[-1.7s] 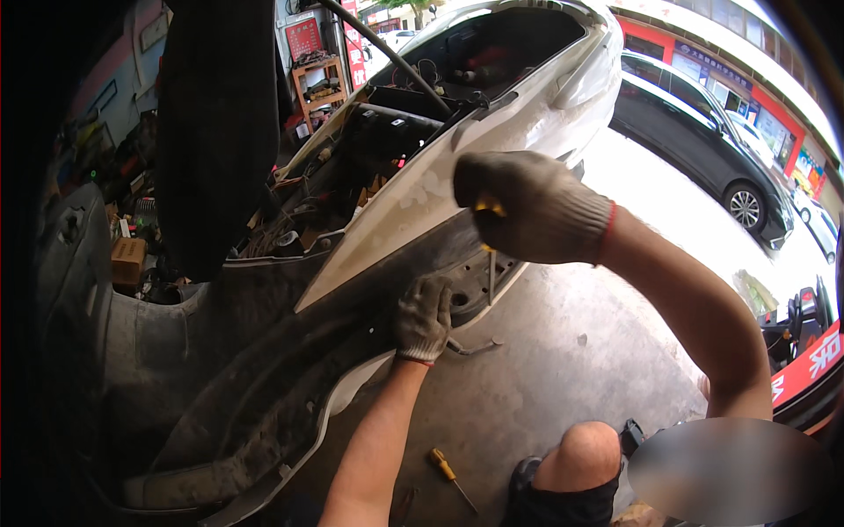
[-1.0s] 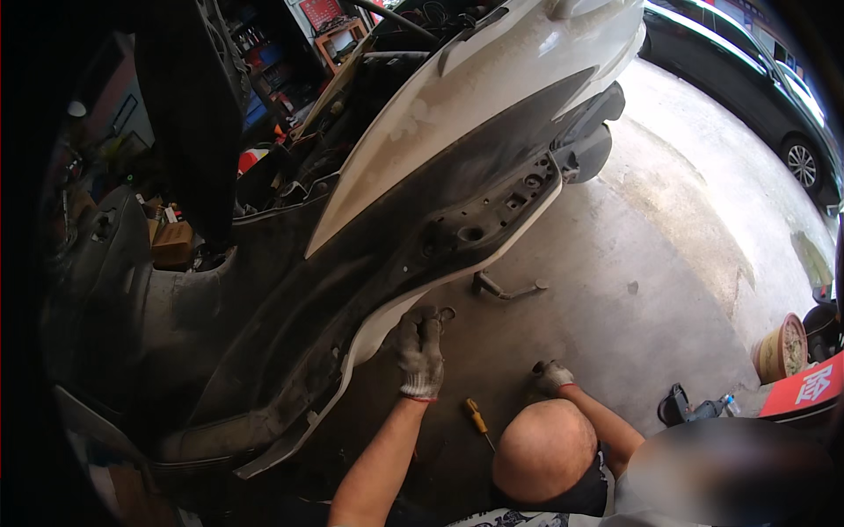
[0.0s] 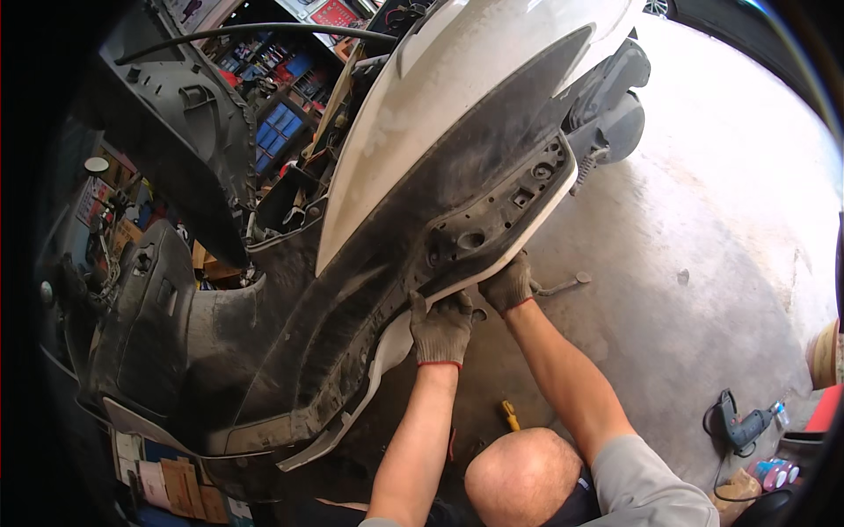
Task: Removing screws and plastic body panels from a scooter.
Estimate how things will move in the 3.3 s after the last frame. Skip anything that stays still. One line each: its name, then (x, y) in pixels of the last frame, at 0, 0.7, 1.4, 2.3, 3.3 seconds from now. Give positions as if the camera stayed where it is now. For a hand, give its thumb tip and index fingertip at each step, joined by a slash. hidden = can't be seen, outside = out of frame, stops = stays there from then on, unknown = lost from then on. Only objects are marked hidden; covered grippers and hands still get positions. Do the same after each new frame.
long white plastic side skirt panel: (400, 332) (420, 322) (412, 331) (422, 321) (411, 325)
left hand: (410, 290)/(437, 277) (415, 288)/(442, 263) (435, 289)/(448, 272) (450, 287)/(452, 273) (458, 286)/(454, 268)
right hand: (520, 236)/(496, 225) (517, 235)/(500, 225) (529, 235)/(507, 232) (576, 159)/(556, 150) (573, 190)/(565, 189)

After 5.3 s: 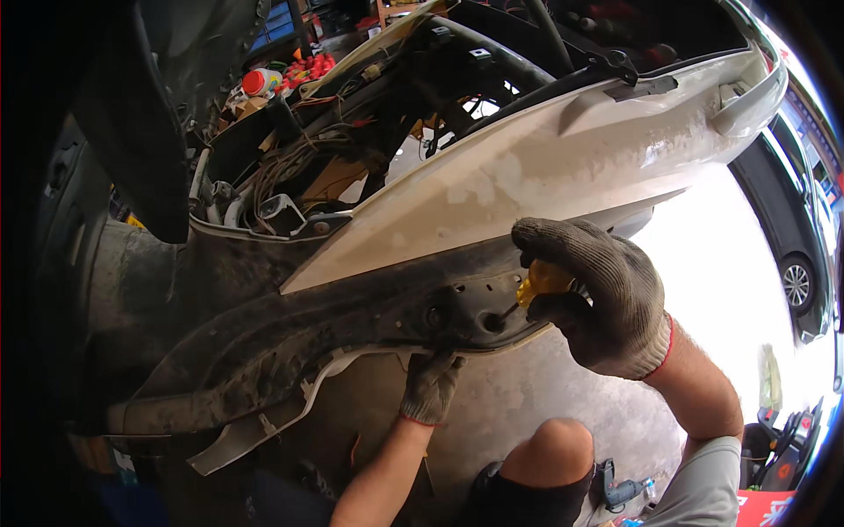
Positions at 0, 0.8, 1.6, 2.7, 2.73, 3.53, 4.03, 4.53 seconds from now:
yellow-handled screwdriver: (525, 292) (547, 362) (480, 291) (395, 268) (398, 269) (436, 298) (440, 292) (456, 292)
right hand: (543, 306)/(524, 236) (562, 413)/(567, 418) (540, 286)/(540, 240) (451, 278)/(438, 228) (444, 278)/(431, 226) (411, 246)/(422, 214) (429, 251)/(424, 229) (426, 248)/(431, 229)

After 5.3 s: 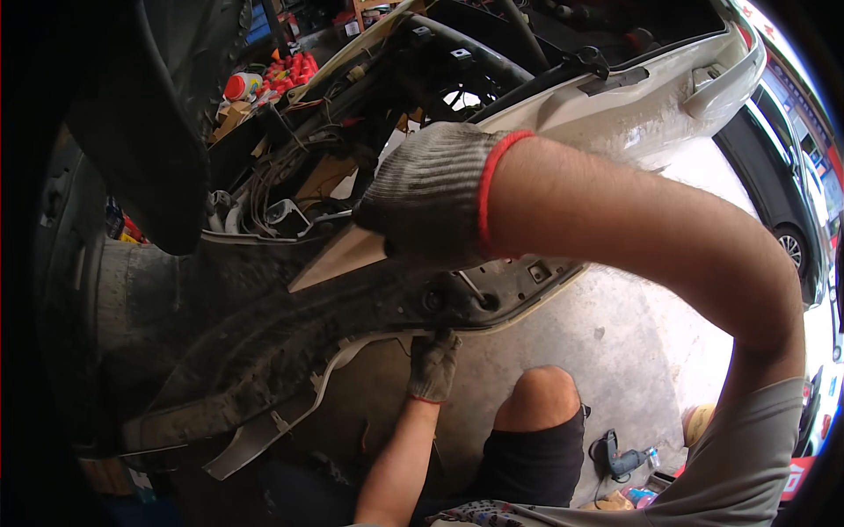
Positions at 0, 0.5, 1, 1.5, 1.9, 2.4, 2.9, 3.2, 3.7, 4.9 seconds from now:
long white plastic side skirt panel: (356, 347) (354, 348) (353, 346) (366, 356) (369, 359) (391, 349) (408, 356) (393, 396) (416, 399) (371, 419)
yellow-handled screwdriver: (460, 274) (463, 279) (462, 280) (471, 290) (580, 234) (592, 315) (582, 324) (566, 386) (546, 402) (542, 398)
left hand: (449, 335)/(432, 312) (448, 334)/(432, 312) (446, 335)/(434, 317) (452, 337)/(442, 321) (453, 343)/(440, 322) (456, 345)/(442, 327) (459, 363)/(453, 348) (449, 385)/(446, 381) (447, 340)/(462, 335) (467, 322)/(478, 294)
right hand: (414, 234)/(413, 212) (411, 238)/(419, 218) (410, 248)/(415, 230) (428, 250)/(424, 234) (593, 182)/(578, 150) (595, 243)/(581, 245) (599, 258)/(576, 258) (571, 322)/(562, 331) (531, 358)/(526, 373) (533, 350)/(527, 347)

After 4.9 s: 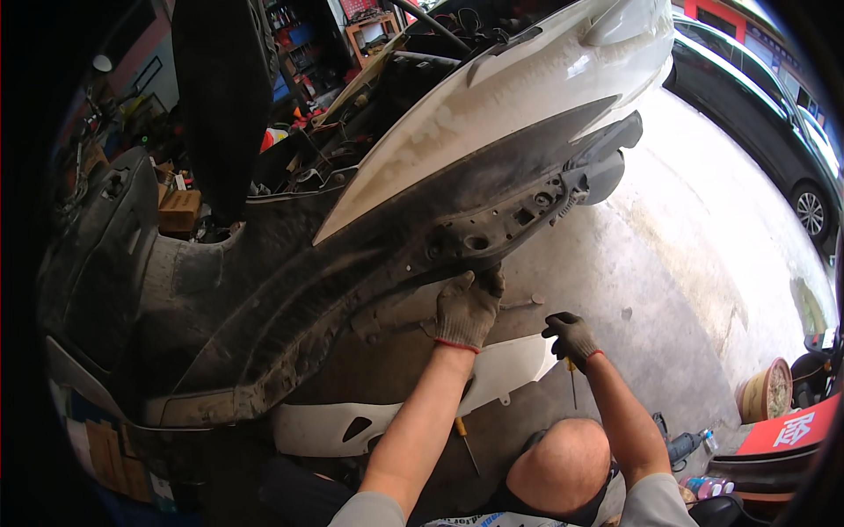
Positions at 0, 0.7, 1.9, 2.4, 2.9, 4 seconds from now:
yellow-handled screwdriver: (571, 372) (560, 356) (578, 219) (573, 211) hidden (544, 378)
left hand: (471, 275)/(479, 252) (476, 283)/(484, 259) (489, 285)/(491, 255) (493, 285)/(491, 252) (496, 292)/(496, 249) (486, 356)/(491, 349)
right hand: (552, 320)/(548, 322) (537, 303)/(533, 305) (481, 238)/(496, 230) (477, 238)/(488, 226) (495, 236)/(499, 224) (496, 351)/(498, 349)

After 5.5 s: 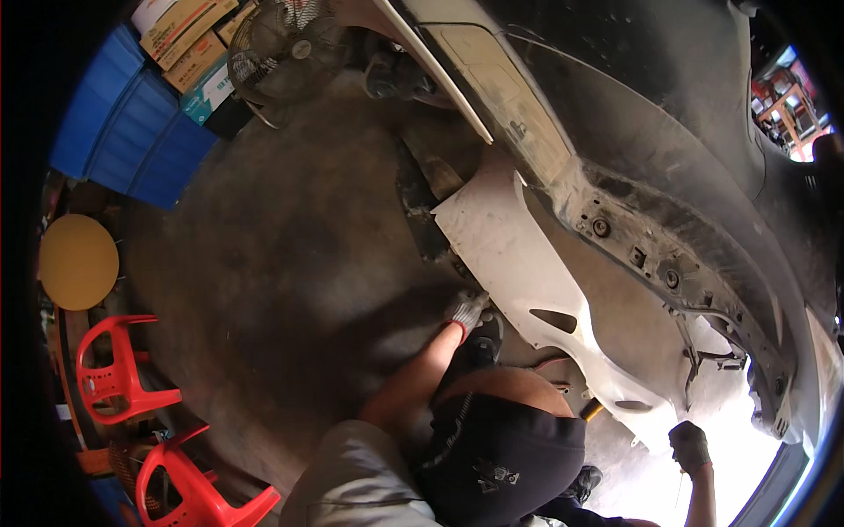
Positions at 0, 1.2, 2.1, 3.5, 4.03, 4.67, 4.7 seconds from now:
long white plastic side skirt panel: (561, 323) (462, 273) (397, 187) (611, 287) stops
yellow-handled screwdriver: (681, 481) (680, 483) hidden (588, 485) (580, 493) hidden hidden
left hand: (485, 289)/(484, 295) (338, 238)/(348, 232) (348, 209)/(359, 214) (625, 257)/(632, 239) (617, 248)/(614, 236) (637, 273)/(669, 241) (636, 272)/(671, 241)
right hand: (674, 433)/(673, 440) (671, 441)/(669, 444) (670, 443)/(669, 442) (617, 448)/(608, 451) (615, 449)/(607, 453) (621, 449)/(614, 454) (621, 450)/(614, 455)

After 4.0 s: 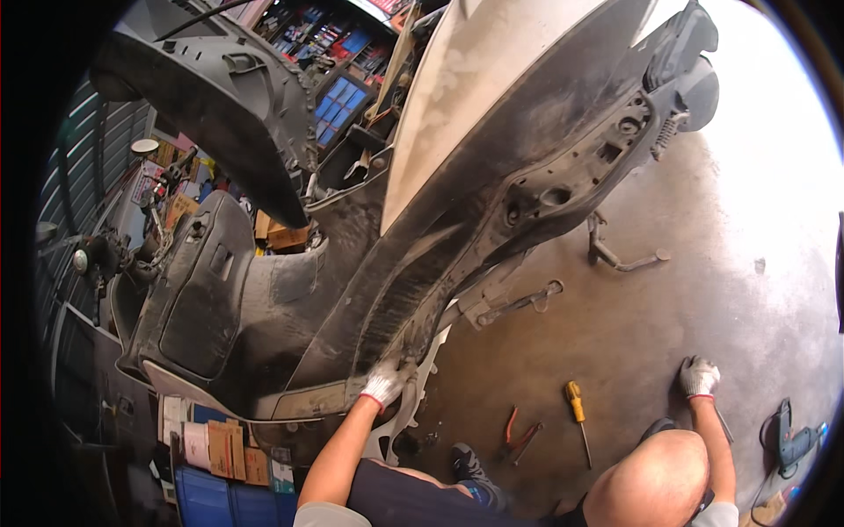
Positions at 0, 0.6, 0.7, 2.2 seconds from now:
left hand: (410, 365)/(407, 361) (417, 364)/(398, 335) (419, 363)/(400, 332) (336, 388)/(331, 377)

